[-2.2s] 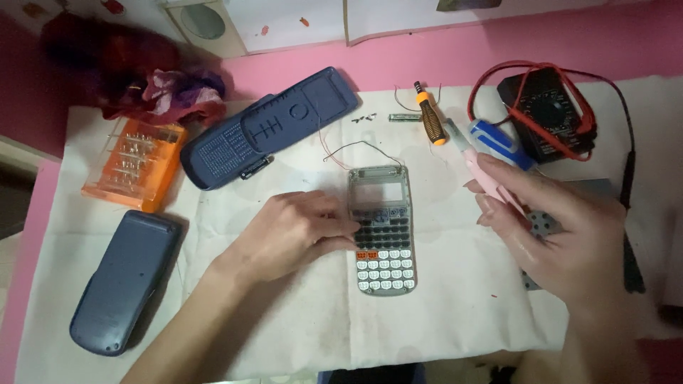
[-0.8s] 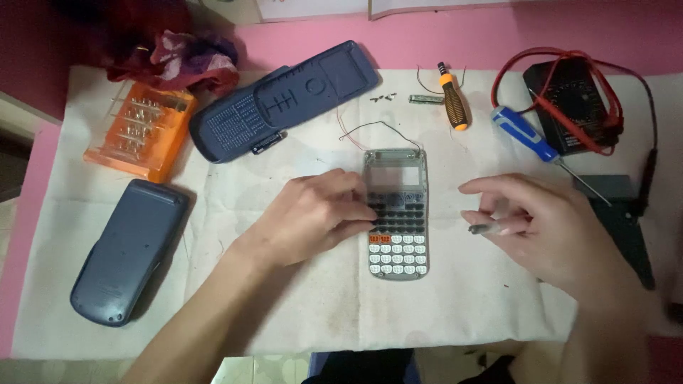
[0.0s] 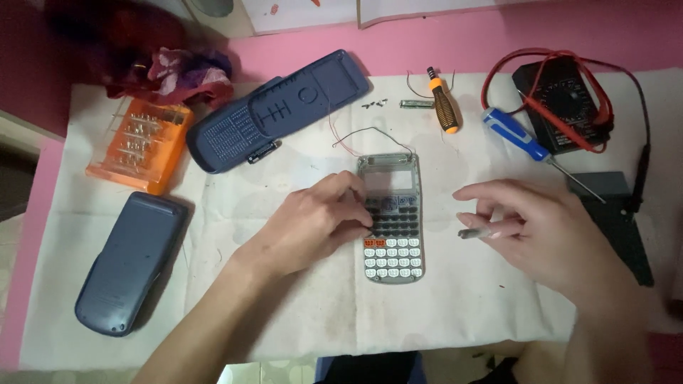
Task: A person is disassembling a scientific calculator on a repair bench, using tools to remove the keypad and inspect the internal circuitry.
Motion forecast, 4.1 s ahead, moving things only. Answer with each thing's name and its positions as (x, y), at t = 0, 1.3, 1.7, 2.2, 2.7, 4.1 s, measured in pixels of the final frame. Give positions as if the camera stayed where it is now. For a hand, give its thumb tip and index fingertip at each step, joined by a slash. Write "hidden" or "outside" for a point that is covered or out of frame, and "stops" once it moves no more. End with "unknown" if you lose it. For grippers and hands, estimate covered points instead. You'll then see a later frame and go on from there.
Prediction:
pink-handled metal scraper tool: (483, 231) (481, 234) (468, 198) (428, 221) (457, 375) outside
small black calculator key: hidden (367, 229) (358, 216) hidden hidden (369, 329)
left hand: (366, 230)/(367, 227) (362, 226)/(365, 225) (347, 220)/(360, 216) (323, 230)/(324, 215) outside (365, 327)/(377, 304)
right hand: (472, 224)/(462, 201) (454, 233)/(447, 210) (442, 216)/(447, 175) (432, 259)/(429, 207) outside/(423, 359) (373, 349)/(379, 330)

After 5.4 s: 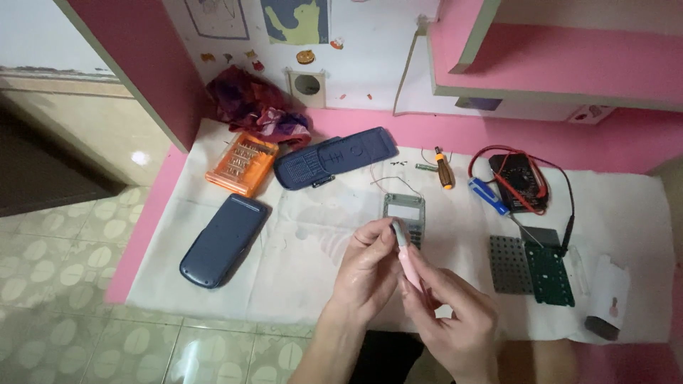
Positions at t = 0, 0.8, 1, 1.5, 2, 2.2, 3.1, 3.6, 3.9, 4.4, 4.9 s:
pink-handled metal scraper tool: (409, 263) (422, 191) (411, 191) (407, 197) (436, 203) (437, 208) (457, 217) (460, 215) (451, 221) (418, 233) (406, 241)
small black calculator key: (392, 225) (409, 163) (399, 169) (397, 172) (383, 171) (391, 177) (421, 196) (417, 196) (415, 192) (395, 226) (387, 239)
left hand: (390, 233)/(398, 225) (409, 163)/(409, 171) (401, 166)/(399, 178) (396, 172)/(396, 179) (381, 168)/(382, 186) (390, 173)/(385, 195) (422, 194)/(426, 201) (415, 198)/(420, 204) (422, 199)/(426, 203) (383, 158)/(382, 175) (378, 152)/(381, 168)
right hand: (406, 281)/(410, 251) (413, 207)/(426, 177) (406, 207)/(417, 181) (401, 212)/(410, 186) (424, 222)/(459, 185) (432, 216)/(436, 197) (424, 192)/(427, 191) (418, 201)/(420, 187) (420, 200)/(418, 193) (400, 228)/(400, 223) (391, 237)/(389, 232)

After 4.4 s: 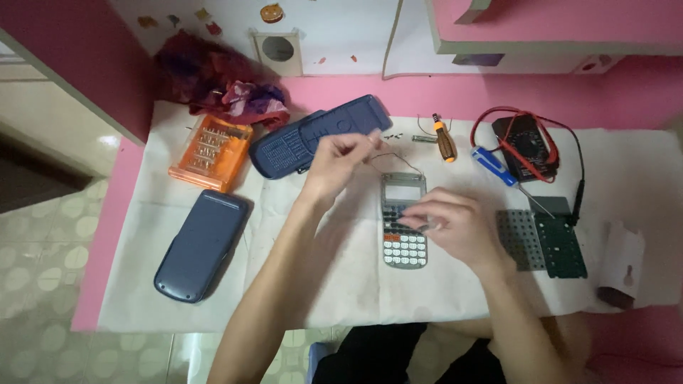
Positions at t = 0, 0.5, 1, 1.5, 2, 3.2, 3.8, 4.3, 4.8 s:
pink-handled metal scraper tool: (429, 225) (412, 231) (416, 243) (426, 241) (417, 238) (416, 238) (416, 250) (429, 236) (489, 184)
small black calculator key: (400, 217) (389, 228) stops
small black calculator key: hidden hidden hidden hidden hidden hidden hidden (403, 220) (443, 189)
left hand: (382, 139)/(382, 160) (375, 131)/(379, 150) (373, 129)/(376, 152) (373, 130)/(379, 149) (372, 130)/(381, 143) (375, 131)/(383, 142) (376, 131)/(383, 142) (378, 135)/(386, 144) (424, 187)/(431, 168)
right hand: (407, 220)/(407, 215) (395, 226)/(392, 221) (395, 237)/(390, 229) (415, 230)/(401, 227) (402, 233)/(397, 227) (406, 237)/(403, 226) (403, 239)/(405, 230) (409, 224)/(406, 219) (445, 195)/(438, 188)

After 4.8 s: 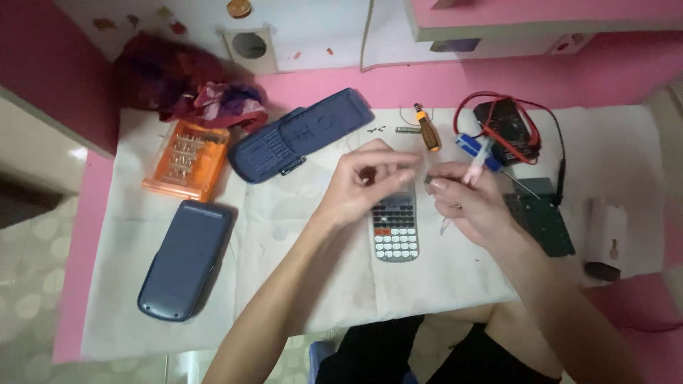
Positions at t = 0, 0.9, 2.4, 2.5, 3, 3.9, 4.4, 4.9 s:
pink-handled metal scraper tool: (475, 171) (439, 186) (431, 218) (436, 217) (424, 214) (471, 232) (466, 241) (463, 233)
small black calculator key: (429, 179) (389, 154) (387, 177) (389, 178) (393, 187) (405, 201) (413, 210) (419, 206)
left hand: (410, 179)/(416, 159) (391, 158)/(395, 149) (385, 179)/(396, 175) (386, 181)/(397, 177) (394, 189)/(398, 189) (408, 207)/(402, 199) (414, 215)/(409, 211) (412, 211)/(416, 207)
right hand: (431, 184)/(424, 179) (431, 208)/(421, 183) (427, 238)/(427, 203) (430, 238)/(431, 203) (420, 236)/(421, 203) (434, 215)/(438, 199) (416, 209)/(416, 206) (423, 205)/(423, 202)

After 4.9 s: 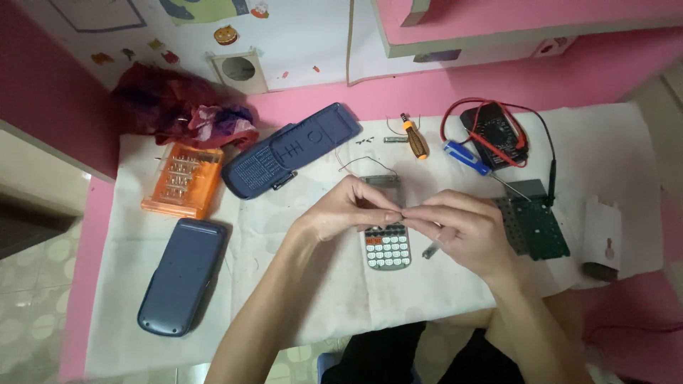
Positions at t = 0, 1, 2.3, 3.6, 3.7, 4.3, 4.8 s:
pink-handled metal scraper tool: (442, 239) (425, 229) (394, 221) (397, 227) (395, 229) (396, 234) (390, 230)
small black calculator key: (401, 214) (393, 220) (375, 228) stops
left hand: (397, 220)/(401, 215) (391, 224)/(397, 218) (341, 155)/(346, 147) stops
right hand: (403, 214)/(402, 210) (397, 220)/(396, 217) (378, 232)/(377, 224) (389, 229)/(384, 225) (388, 226)/(383, 225) (394, 224)/(390, 227) (386, 224)/(392, 228)

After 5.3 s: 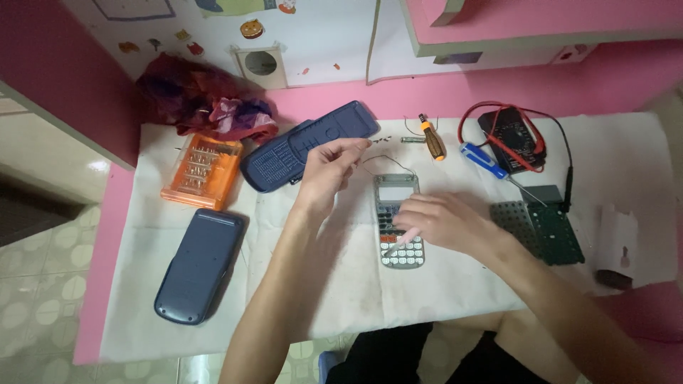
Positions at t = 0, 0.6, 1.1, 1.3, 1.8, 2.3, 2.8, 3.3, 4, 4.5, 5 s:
pink-handled metal scraper tool: (408, 237) (446, 190) (447, 187) (437, 187) (412, 207) (412, 208) (412, 212) (477, 233) (470, 211) (470, 209) (435, 226)
small black calculator key: hidden hidden (405, 174) (389, 166) (388, 170) (387, 170) (389, 173) (405, 183) (426, 192) (431, 198) (408, 223)
left hand: (361, 150)/(367, 144) (417, 188)/(416, 172) (403, 172)/(404, 173) (389, 165)/(393, 166) (389, 173)/(392, 175) (387, 173)/(389, 176) (390, 173)/(393, 185) (403, 183)/(404, 185) (424, 193)/(423, 197) (429, 199)/(428, 198) (396, 154)/(400, 169)
right hand: (402, 221)/(401, 226) (415, 185)/(406, 189) (411, 187)/(411, 190) (433, 196)/(423, 186) (410, 231)/(413, 195) (411, 231)/(411, 196) (410, 238)/(413, 201) (440, 218)/(444, 193) (429, 192)/(432, 188) (436, 202)/(435, 194) (418, 224)/(412, 220)

